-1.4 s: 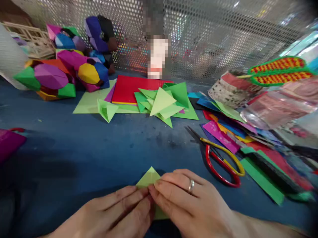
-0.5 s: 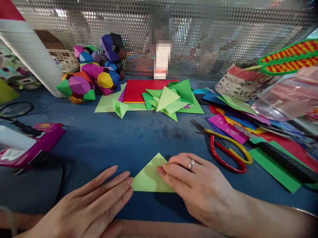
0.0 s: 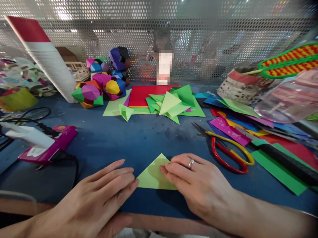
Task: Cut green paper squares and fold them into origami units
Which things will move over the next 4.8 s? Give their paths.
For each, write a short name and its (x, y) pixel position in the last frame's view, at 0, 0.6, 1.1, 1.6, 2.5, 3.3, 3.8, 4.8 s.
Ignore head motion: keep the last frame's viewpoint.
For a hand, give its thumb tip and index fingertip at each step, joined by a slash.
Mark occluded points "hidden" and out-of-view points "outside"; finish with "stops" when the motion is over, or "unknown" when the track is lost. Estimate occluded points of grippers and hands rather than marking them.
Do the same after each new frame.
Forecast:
light green paper square: (157, 175) (158, 177) (170, 180) (170, 150) (166, 179) (159, 173) (157, 173) (154, 165)
left hand: (126, 208)/(138, 188) (128, 199)/(140, 193) (150, 191)/(155, 193) (170, 149)/(163, 152) (170, 169)/(157, 169) (164, 169)/(154, 164) (162, 167)/(152, 164) (160, 162)/(148, 159)
right hand: (174, 176)/(162, 174) (173, 175)/(163, 176) (180, 174)/(165, 180) (194, 130)/(181, 130) (166, 164)/(169, 164) (177, 171)/(187, 167) (175, 168)/(190, 167) (175, 152)/(181, 153)

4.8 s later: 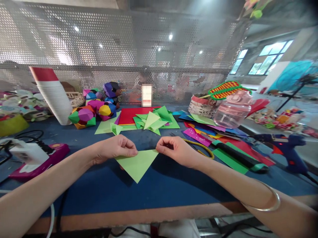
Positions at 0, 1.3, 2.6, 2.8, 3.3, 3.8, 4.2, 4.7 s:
light green paper square: (138, 163) (147, 165) (147, 165) (147, 165) (137, 170) (142, 168) (147, 166) (146, 164)
red and yellow scissors: (199, 147) (192, 148) (180, 149) (177, 149) (143, 153) (132, 156) (179, 147) (192, 146)
left hand: (142, 159)/(134, 160) (137, 165)/(143, 163) (136, 170)/(150, 156) (136, 170)/(150, 156) (131, 160)/(143, 167) unknown
right hand: (152, 150)/(159, 153) (192, 152)/(186, 139) (169, 145)/(172, 142) (165, 142)/(169, 140) (135, 149)/(141, 147) (126, 152)/(134, 149) (170, 144)/(173, 141) (193, 144)/(190, 141)

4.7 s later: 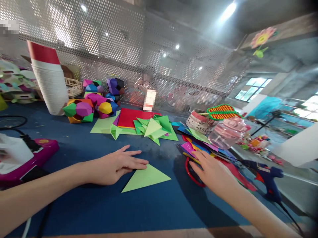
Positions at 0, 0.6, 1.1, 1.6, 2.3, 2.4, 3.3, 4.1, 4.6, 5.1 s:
light green paper square: (146, 178) (138, 176) (140, 169) (141, 171) (138, 171) (138, 169) (139, 170) (144, 173) (144, 175) (143, 180)
left hand: (131, 167)/(150, 168) (136, 156)/(143, 148) (143, 158)/(146, 155) (144, 162)/(153, 159) (142, 159)/(149, 154) (141, 165)/(148, 152) (136, 166)/(140, 150) (137, 200)/(149, 180) (132, 177)/(136, 174) (135, 171)/(139, 162)
right hand: (192, 161)/(189, 157) (149, 173)/(147, 163) (155, 161)/(152, 162) (156, 162)/(152, 163) (156, 171)/(144, 155) (158, 170)/(145, 165) (148, 182)/(145, 171) (158, 179)/(148, 176) (154, 177)/(154, 178) (150, 179)/(154, 175)

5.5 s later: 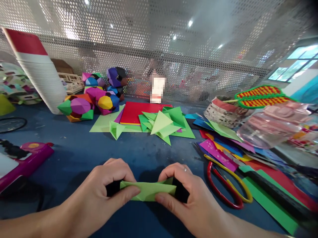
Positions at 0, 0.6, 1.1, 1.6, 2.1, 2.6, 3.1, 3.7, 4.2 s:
light green paper square: (148, 191) (148, 191) (147, 192) (148, 205) (147, 203) (151, 202) stops
left hand: (135, 184)/(130, 197) (136, 183)/(128, 193) (137, 183)/(128, 194) (137, 192)/(126, 202) (134, 191)/(128, 197) (124, 209)/(147, 225) (124, 208)/(144, 226) (128, 220)/(145, 230) (132, 233)/(145, 233)
right hand: (157, 192)/(160, 187) (158, 186)/(164, 192) (158, 185)/(164, 193) (160, 190)/(165, 198) (162, 191)/(166, 198) (161, 191)/(164, 196) (160, 190)/(161, 190) (160, 189)/(158, 192) (155, 211)/(155, 196)

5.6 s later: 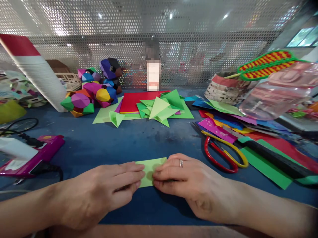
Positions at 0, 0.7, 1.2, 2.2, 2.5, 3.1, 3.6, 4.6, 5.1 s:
light green paper square: (148, 172) (146, 177) (149, 173) (135, 176) (142, 173) (141, 173) (134, 178) (132, 179) (143, 173)
red and yellow scissors: (220, 146) (220, 146) (206, 139) (151, 167) (174, 160) (184, 156) (143, 172) (140, 169) (179, 158)
left hand: (122, 196)/(143, 192) (135, 174)/(147, 181) (137, 176)/(152, 174) (130, 166)/(146, 158) (131, 167)/(147, 158) (131, 166)/(148, 159) (129, 167)/(147, 158) (127, 165)/(142, 159) (132, 167)/(149, 159)
right hand: (172, 187)/(153, 190) (168, 191)/(152, 190) (210, 151)/(197, 142) (131, 167)/(138, 158) (156, 160)/(158, 148) (165, 152)/(174, 143) (121, 169)/(134, 160) (125, 172)/(132, 157) (161, 160)/(168, 148)

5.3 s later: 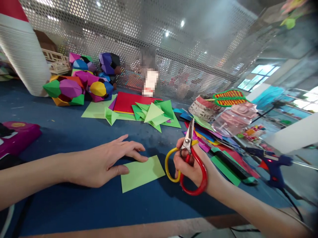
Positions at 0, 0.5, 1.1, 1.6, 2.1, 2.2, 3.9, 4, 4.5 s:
light green paper square: (143, 173) (142, 173) (141, 167) (145, 172) (149, 175) (150, 172) (141, 162) (142, 164) (143, 166)
red and yellow scissors: (187, 159) (195, 154) (198, 155) stops
left hand: (127, 167)/(146, 160) (132, 168)/(144, 152) (132, 170)/(144, 156) (125, 152)/(134, 164) (129, 162)/(149, 164) (127, 162)/(148, 168) (131, 173)/(133, 175) (131, 173)/(133, 177) (133, 160)/(134, 154)
right hand: (172, 157)/(177, 149) (193, 152)/(189, 142) (143, 162)/(150, 163) (154, 163)/(149, 154) (145, 165)/(145, 156) (150, 160)/(147, 151) (149, 185)/(151, 174) (151, 173)/(154, 175) (145, 170)/(155, 159)

